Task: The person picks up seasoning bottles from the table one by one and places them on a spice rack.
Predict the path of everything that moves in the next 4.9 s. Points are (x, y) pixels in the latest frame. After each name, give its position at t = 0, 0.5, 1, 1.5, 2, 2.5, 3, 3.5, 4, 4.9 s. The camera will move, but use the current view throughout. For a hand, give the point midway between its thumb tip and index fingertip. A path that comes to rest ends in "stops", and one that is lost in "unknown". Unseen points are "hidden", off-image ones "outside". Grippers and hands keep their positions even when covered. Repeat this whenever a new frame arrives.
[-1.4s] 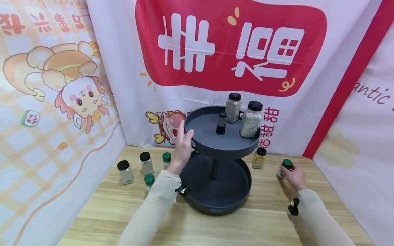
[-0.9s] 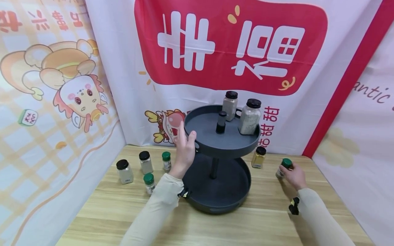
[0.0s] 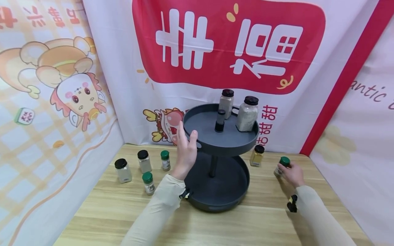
green-capped seasoning bottle: (282, 166) (283, 167) (283, 165) (281, 153) (280, 141) (278, 134) (277, 129) (275, 123) (274, 119) (263, 117)
right hand: (277, 166) (278, 165) (279, 161) (277, 150) (274, 138) (273, 129) (272, 123) (270, 117) (269, 112) (259, 110)

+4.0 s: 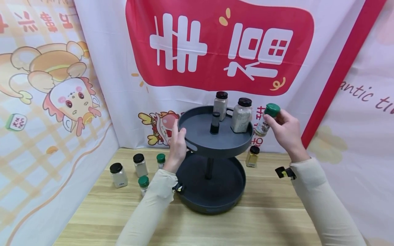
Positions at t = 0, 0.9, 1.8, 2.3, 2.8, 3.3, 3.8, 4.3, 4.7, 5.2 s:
green-capped seasoning bottle: (267, 120) (256, 118) (246, 125) (245, 128) (246, 128) (246, 127) (245, 123) stops
right hand: (262, 113) (252, 112) (243, 119) (242, 123) (243, 123) (243, 123) (249, 124) (255, 138) (256, 152) (257, 161)

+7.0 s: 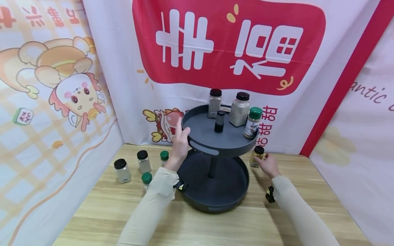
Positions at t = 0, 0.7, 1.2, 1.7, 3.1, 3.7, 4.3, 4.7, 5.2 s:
black-capped jar of yellow spice: (257, 156) (257, 156) (257, 156) (257, 156) (260, 155) (260, 154) (261, 154) (262, 153) (264, 150)
left hand: (181, 121) (182, 124) (184, 126) (185, 128) (181, 121) (181, 116) stops
right hand: (256, 155) (254, 154) (252, 154) (252, 155) (256, 155) (256, 152) (257, 151) (257, 150) (259, 146)

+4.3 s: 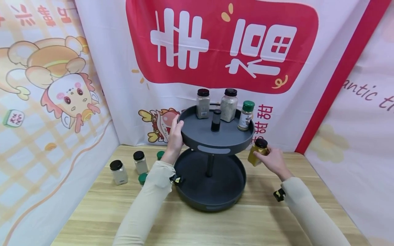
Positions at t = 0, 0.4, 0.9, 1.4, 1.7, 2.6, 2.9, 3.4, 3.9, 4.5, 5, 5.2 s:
black-capped jar of yellow spice: (257, 152) (258, 151) (260, 148) (264, 143) (265, 141) (268, 134) (270, 130) (273, 125) (273, 120) (266, 117) (261, 115) (258, 115)
right hand: (253, 150) (253, 148) (255, 144) (259, 140) (261, 137) (263, 129) (264, 125) (268, 119) (267, 114) (261, 111) (256, 110) (254, 110)

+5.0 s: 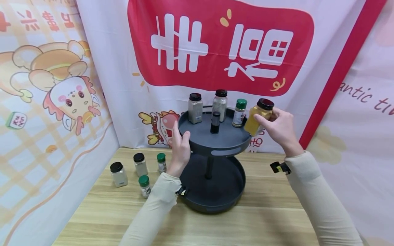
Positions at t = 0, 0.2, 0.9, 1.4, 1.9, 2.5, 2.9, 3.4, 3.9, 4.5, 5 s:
black-capped jar of yellow spice: (259, 117) (256, 117) (252, 116) (246, 119) (244, 124) stops
left hand: (179, 125) (179, 125) (180, 126) (180, 126) (180, 127) (181, 127) (181, 127) (181, 127) (181, 126) (177, 126) (174, 136)
right hand: (254, 112) (252, 111) (246, 111) (242, 116) (241, 124) (237, 125) (238, 124) (238, 124) (239, 124) (247, 122) (256, 133)

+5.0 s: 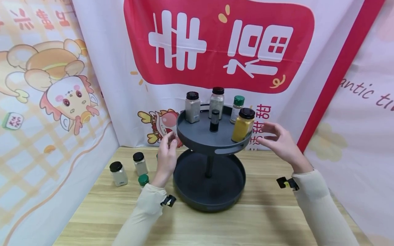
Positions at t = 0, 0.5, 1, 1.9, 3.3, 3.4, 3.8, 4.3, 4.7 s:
green-capped seasoning bottle: (143, 182) (143, 182) (143, 182) (143, 182) (146, 183) (147, 183) (146, 183) (151, 177) (160, 168)
left hand: (172, 135) (180, 156) (176, 171) (162, 173) (145, 179) (146, 181) (146, 183) (150, 176) (159, 166)
right hand: (256, 131) (252, 147) (246, 163) (244, 176) (239, 171) stops

